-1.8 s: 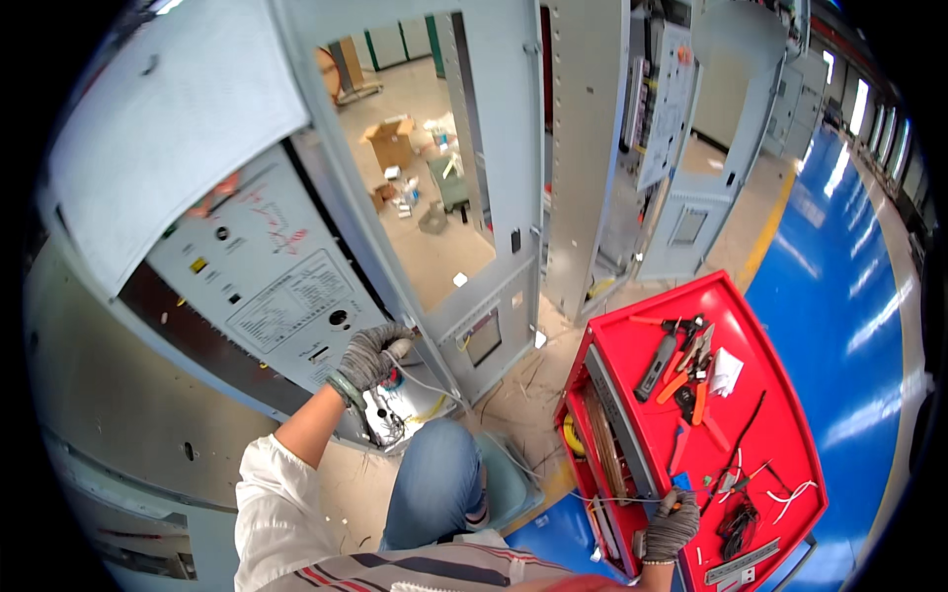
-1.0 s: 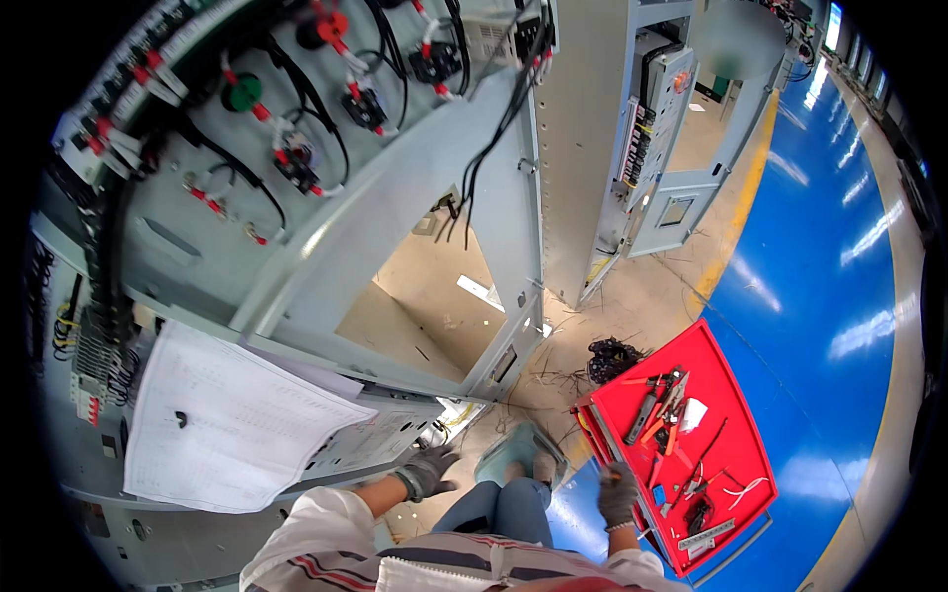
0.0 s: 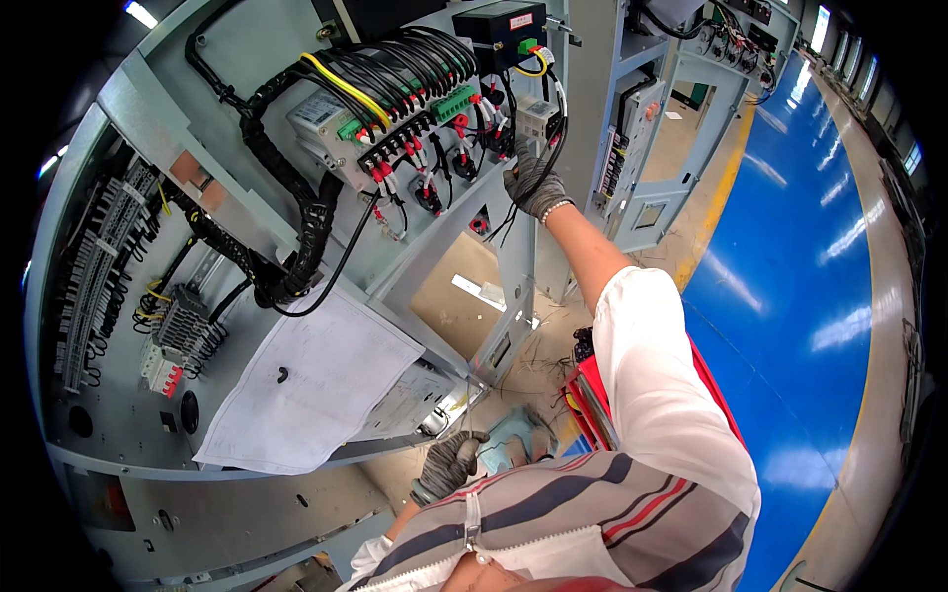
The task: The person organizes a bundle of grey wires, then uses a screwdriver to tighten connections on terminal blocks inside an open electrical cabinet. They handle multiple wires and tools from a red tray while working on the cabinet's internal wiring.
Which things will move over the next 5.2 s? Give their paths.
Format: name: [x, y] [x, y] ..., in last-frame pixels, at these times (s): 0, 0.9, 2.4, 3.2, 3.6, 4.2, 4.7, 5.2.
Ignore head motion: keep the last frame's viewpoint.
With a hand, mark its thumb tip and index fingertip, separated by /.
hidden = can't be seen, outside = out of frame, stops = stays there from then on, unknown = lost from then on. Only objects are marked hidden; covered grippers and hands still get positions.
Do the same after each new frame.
green and orange screwdriver: [576, 293] [599, 294] [665, 367] [757, 337] [776, 349] [745, 360] [722, 364] [717, 366]
grey cable with red and blue leads: [468, 407] [574, 416] [615, 431] [540, 307] [557, 302] [595, 314] [614, 304] [614, 302]
grey cabinet door with wired components: [407, 126] [506, 182] [521, 198] stops
left hand: [474, 441]/[485, 441] [563, 445]/[574, 442] [614, 418]/[634, 404] [558, 263]/[565, 249] [578, 253]/[586, 246] [618, 280]/[623, 264] [633, 250]/[632, 241] [631, 248]/[628, 240]
right hand: [512, 176]/[521, 144] [589, 289]/[598, 256] [639, 361]/[626, 365] [843, 362]/[859, 298] [842, 404]/[875, 364] [780, 383]/[795, 380] [746, 408]/[771, 400] [742, 412]/[767, 407]

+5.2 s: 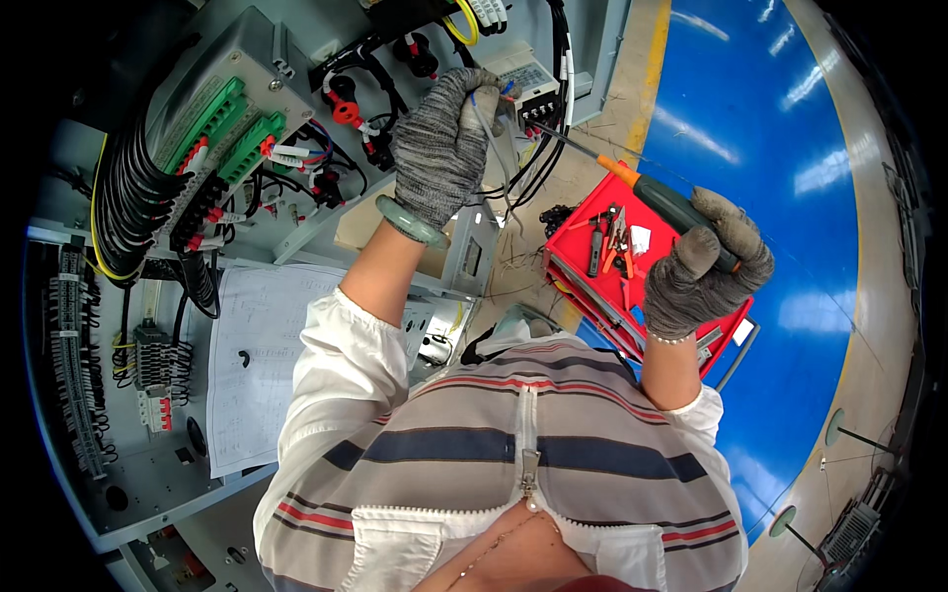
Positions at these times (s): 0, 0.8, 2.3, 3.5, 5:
green and orange screwdriver: [640, 185] [638, 183] [620, 203] [617, 208] [613, 210]
grey cable with red and blue leads: [498, 155] [498, 151] [500, 154] [517, 168] [517, 177]
left hand: [489, 91]/[490, 87] [489, 96]/[488, 87] [486, 90]/[483, 80] [507, 106]/[499, 89] [511, 114]/[508, 99]
right hand: [695, 235]/[732, 226] [696, 237]/[731, 227] [647, 261]/[673, 238] [636, 262]/[663, 241] [640, 269]/[677, 234]

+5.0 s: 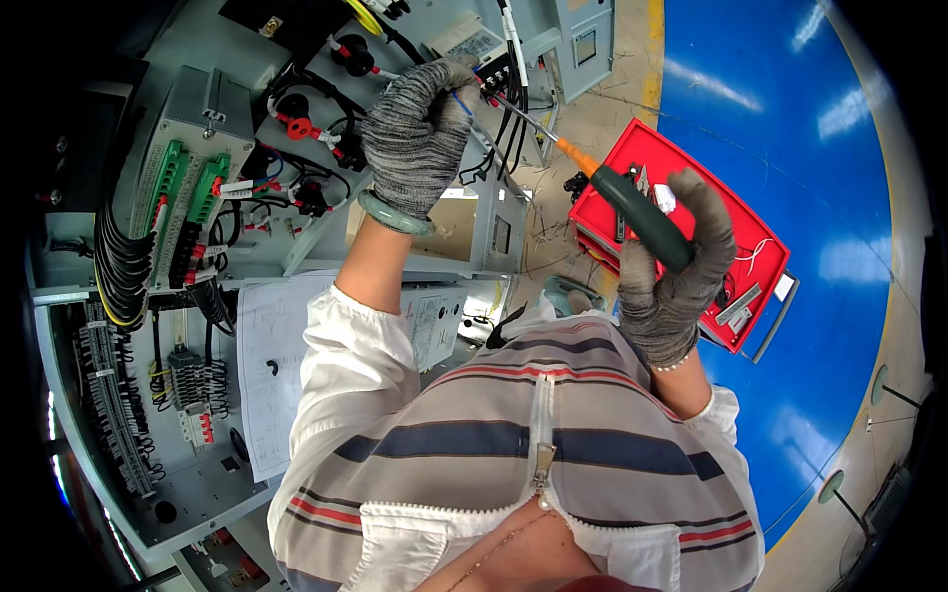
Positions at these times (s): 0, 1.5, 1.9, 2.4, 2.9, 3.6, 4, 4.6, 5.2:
grey cable with red and blue leads: [495, 152] [489, 148] [494, 151] [490, 153] [501, 138] [512, 144] [518, 152] [526, 149] [531, 146]
left hand: [475, 89]/[468, 74] [473, 90]/[469, 77] [469, 105]/[466, 90] [463, 113]/[459, 95] [472, 86]/[481, 66] [475, 69]/[478, 52] [485, 63]/[490, 52] [489, 63]/[498, 53] [495, 69]/[502, 58]
right hand: [637, 235]/[676, 190] [617, 249]/[624, 199] [616, 247]/[624, 200] [614, 242]/[625, 194] [612, 235]/[617, 192] [610, 240]/[632, 202] [626, 233]/[647, 199] [638, 227]/[659, 192] [634, 229]/[656, 193]

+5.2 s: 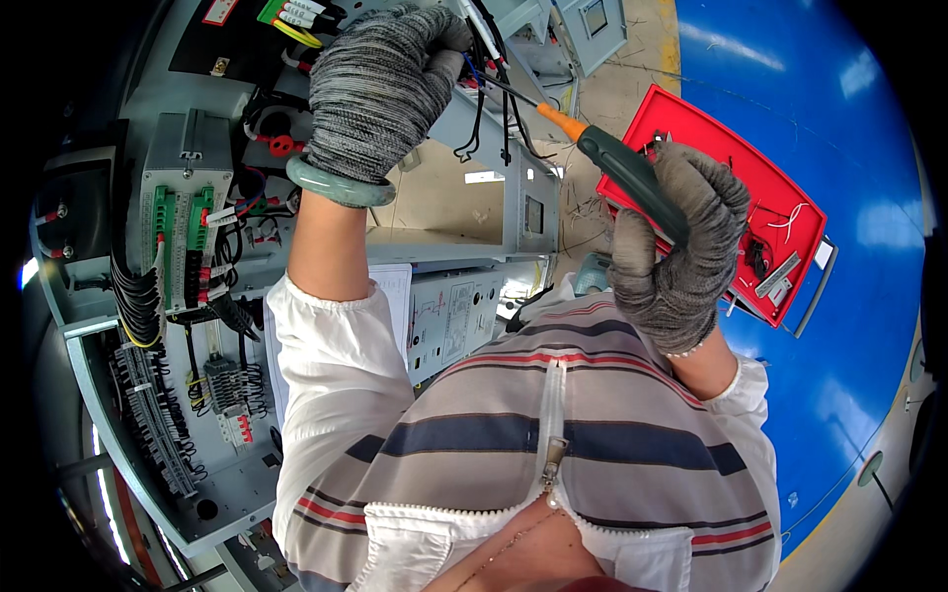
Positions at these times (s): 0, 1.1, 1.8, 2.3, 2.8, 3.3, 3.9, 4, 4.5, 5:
green and orange screwdriver: [584, 136] [581, 139] [571, 141] [595, 162] [743, 252] [722, 285] [758, 266] [762, 267] [789, 289] [785, 253]
coiled bundle of black wires: [758, 256] [758, 256] [758, 256] [758, 256] [758, 256] [758, 256] [758, 256] [754, 253] [777, 262] [767, 239]
left hand: [458, 52]/[461, 40] [433, 75]/[452, 50] [439, 80]/[452, 50] [430, 82]/[443, 51] [423, 202]/[395, 180] [531, 294]/[532, 281] [551, 307]/[552, 300] [553, 307]/[554, 300] [582, 294]/[584, 288] [635, 269]/[640, 253]
right hand: [635, 204]/[650, 161] [622, 210]/[642, 163] [623, 196]/[595, 161] [685, 214]/[643, 158] [724, 255]/[720, 268] [715, 283]/[718, 297] [748, 269]/[765, 271] [752, 268]/[763, 274] [775, 281]/[773, 284] [774, 266]/[762, 247]

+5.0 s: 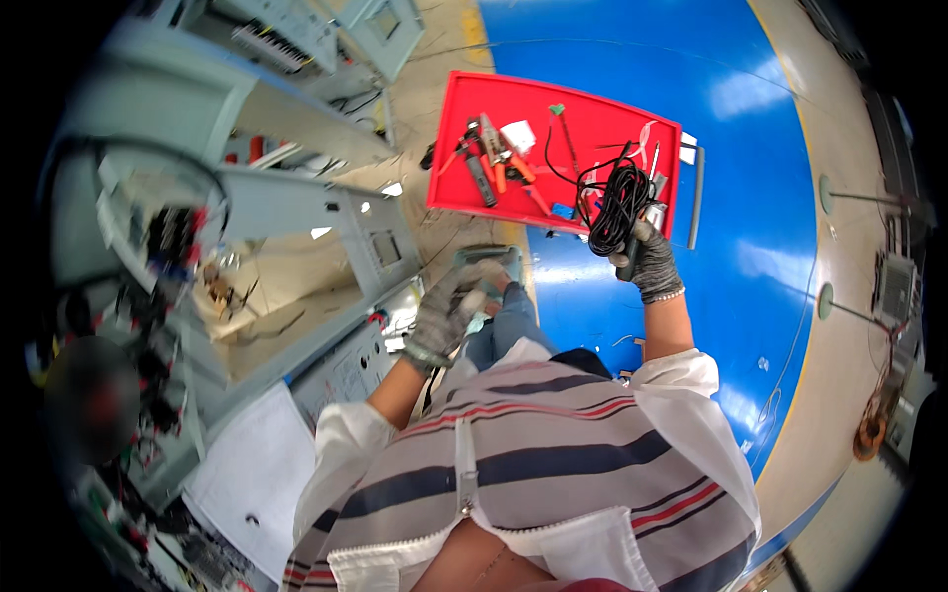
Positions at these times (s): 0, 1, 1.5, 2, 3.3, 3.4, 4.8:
green and orange screwdriver: [647, 204] [568, 271] [550, 275] [596, 239] [470, 294] [471, 293] [744, 199]
coiled bundle of black wires: [619, 207] [549, 299] [515, 288] [496, 286] [433, 312] [433, 311] [503, 195]
left hand: [484, 298]/[483, 278] [516, 352]/[531, 321] [477, 339]/[475, 296] [474, 346]/[458, 299] [405, 367]/[412, 316] [400, 369]/[413, 318] [406, 241]/[385, 232]
right hand: [638, 224]/[618, 207] [558, 319]/[549, 314] [539, 317]/[531, 305] [561, 258]/[564, 240] [454, 316]/[442, 291] [457, 313]/[447, 292] [699, 180]/[691, 162]

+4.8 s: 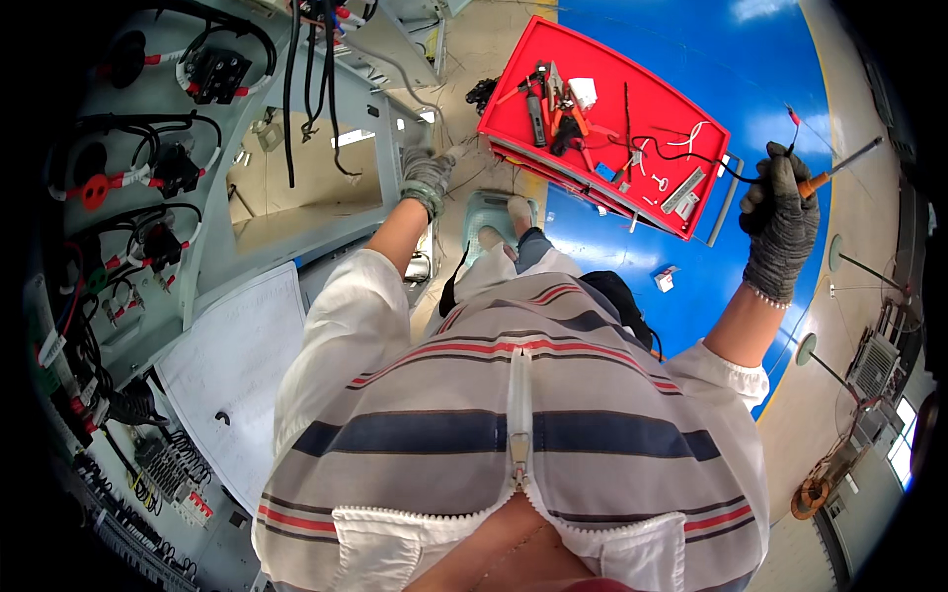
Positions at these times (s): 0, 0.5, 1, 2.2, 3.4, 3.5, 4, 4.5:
green and orange screwdriver: [807, 188] [786, 167] [772, 156] [700, 146] [600, 7] outside outside outside
single black cable with red and blue tips: [718, 163] [689, 140] [679, 138] [636, 153] [562, 83] [543, 67] [488, 53] [487, 52]
black wire harness with white sleeves: [311, 81] [314, 102] [302, 105] [320, 97] [342, 44] [328, 46] [350, 47] [358, 39]
left hand: [460, 150]/[438, 138] [332, 136]/[334, 123] [298, 152]/[294, 138] [427, 192]/[420, 181] [314, 141]/[298, 121] [250, 139]/[234, 120] [262, 41]/[270, 15] [291, 61]/[296, 50]
right hand: [780, 161]/[772, 147] [756, 139]/[749, 130] [738, 131]/[730, 125] [660, 139]/[652, 135] [523, 23]/[537, 39] [493, 1]/[514, 17] outside/[446, 6] outside/[450, 5]

